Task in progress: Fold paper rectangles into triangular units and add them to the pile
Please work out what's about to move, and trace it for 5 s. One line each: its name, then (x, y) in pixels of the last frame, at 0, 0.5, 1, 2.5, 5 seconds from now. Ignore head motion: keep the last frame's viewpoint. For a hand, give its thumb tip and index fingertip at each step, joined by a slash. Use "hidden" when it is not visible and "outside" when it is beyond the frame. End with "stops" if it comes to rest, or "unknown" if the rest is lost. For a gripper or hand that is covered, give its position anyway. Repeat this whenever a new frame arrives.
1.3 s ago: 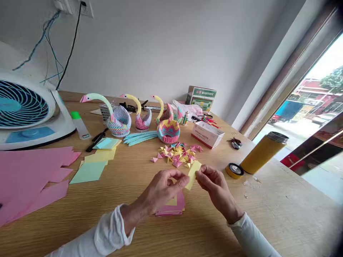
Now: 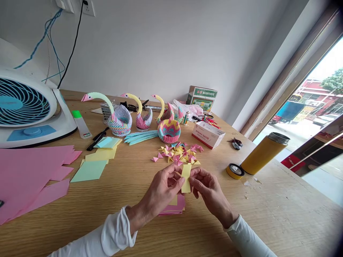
small yellow folded paper: (186, 178) (189, 186) (185, 181) (187, 176) hidden
right hand: (190, 179)/(190, 179) (192, 178)/(191, 181) (190, 182)/(188, 179) (190, 182)/(192, 187) (188, 174)/(186, 173)

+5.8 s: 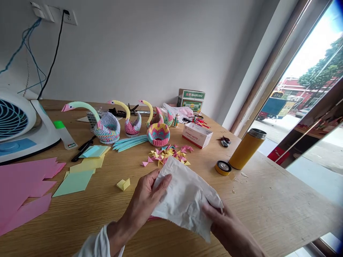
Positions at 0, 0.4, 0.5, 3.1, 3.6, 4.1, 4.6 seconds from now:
small yellow folded paper: (124, 184) (124, 184) (124, 184) (124, 184) (121, 182) (144, 180) (175, 168)
white paper tissue: (185, 198) (214, 206) (218, 200) (232, 191) stops
left hand: (173, 177)/(170, 186) (205, 208)/(207, 198) (216, 227)/(219, 203) (172, 222)/(181, 213) (127, 184)/(120, 175) (143, 169)/(143, 168) (172, 169)/(173, 167)
right hand: (205, 197)/(194, 191) (219, 211)/(211, 203) (222, 213)/(214, 207) (234, 202)/(227, 184) (174, 198)/(168, 196) (163, 183)/(160, 176) (173, 166)/(172, 164)

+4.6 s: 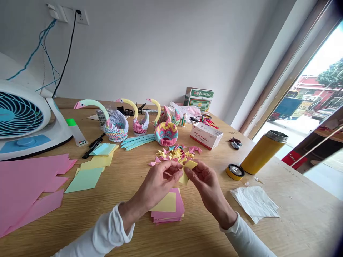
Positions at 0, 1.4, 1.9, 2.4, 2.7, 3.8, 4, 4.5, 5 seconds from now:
small yellow folded paper: (187, 171) (186, 177) (186, 177) (185, 179) (186, 182) (185, 184) (176, 179) (176, 171) (175, 170)
left hand: (183, 171)/(184, 170) (184, 180)/(184, 180) (191, 186)/(187, 178) (190, 182)/(187, 180) (190, 181)/(188, 183) (187, 182)/(187, 178) (181, 176)/(179, 175) (177, 172)/(175, 183) (179, 170)/(177, 178)
right hand: (185, 169)/(184, 166) (189, 172)/(185, 180) (191, 171)/(189, 178) (191, 174)/(188, 179) (191, 176)/(190, 183) (187, 172)/(184, 177) (182, 181)/(182, 173) (189, 180)/(182, 179) (187, 182)/(182, 181)

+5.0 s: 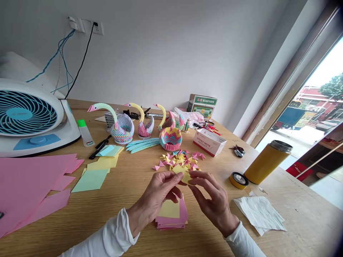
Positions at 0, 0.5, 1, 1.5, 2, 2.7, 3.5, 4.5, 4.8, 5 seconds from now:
small yellow folded paper: (182, 174) (183, 174) (184, 173) (186, 172) (188, 172) (190, 180) (190, 186) (188, 186) (191, 188) (192, 191)
left hand: (186, 175)/(184, 182) (189, 177)/(189, 187) (193, 182)/(188, 185) (192, 180)/(188, 181) (191, 178)/(188, 179) (192, 180)/(188, 180) (191, 180)/(186, 182) (192, 184)/(189, 185) (194, 187)/(190, 186) (195, 188)/(192, 185)
right hand: (193, 187)/(189, 185) (192, 179)/(191, 184) (192, 178)/(192, 181) (192, 179)/(192, 184) (191, 180)/(192, 184) (197, 180)/(196, 178) (197, 185)/(190, 182) (191, 183)/(189, 185) (194, 186)/(193, 186) (195, 187)/(194, 187)

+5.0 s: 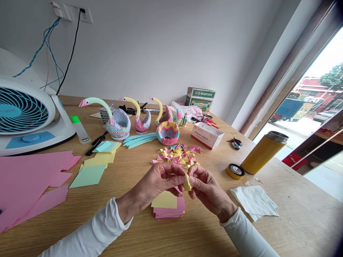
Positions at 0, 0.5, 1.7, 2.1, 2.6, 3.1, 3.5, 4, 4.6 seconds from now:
small yellow folded paper: (188, 182) (186, 177) (185, 170) (180, 171) (179, 172) (179, 169) (180, 167) (178, 168) (183, 171)
left hand: (190, 180)/(188, 177) (185, 171)/(183, 169) (187, 175)/(186, 176) (180, 175)/(178, 179) (178, 175)/(174, 179) (179, 174)/(180, 179) (177, 166)/(179, 168) (177, 170)/(175, 165) (184, 174)/(184, 171)
right hand: (190, 179)/(190, 179) (190, 171)/(184, 176) (186, 174)/(187, 177) (181, 173)/(182, 178) (180, 173)/(181, 179) (182, 172)/(184, 174) stops

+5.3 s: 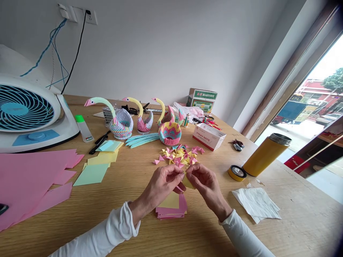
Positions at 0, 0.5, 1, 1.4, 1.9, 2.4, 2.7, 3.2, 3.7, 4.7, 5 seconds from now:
small yellow folded paper: (187, 180) (189, 185) (191, 186) (188, 184) (187, 184) (183, 174) (183, 172) (179, 172) (180, 174) stops
left hand: (189, 174)/(187, 177) (189, 177)/(187, 182) (192, 178)/(190, 184) (187, 175)/(185, 181) (187, 175)/(186, 182) (183, 168)/(180, 173) (187, 172)/(184, 171) (188, 173)/(185, 174) (192, 177)/(186, 178) stops
right hand: (188, 174)/(188, 176) (191, 177)/(188, 180) (193, 180)/(189, 183) (190, 174)/(188, 177) (188, 175)/(188, 181) (189, 174)/(188, 170) (187, 176)/(189, 166) (188, 173)/(187, 174) (191, 174)/(188, 177) stops

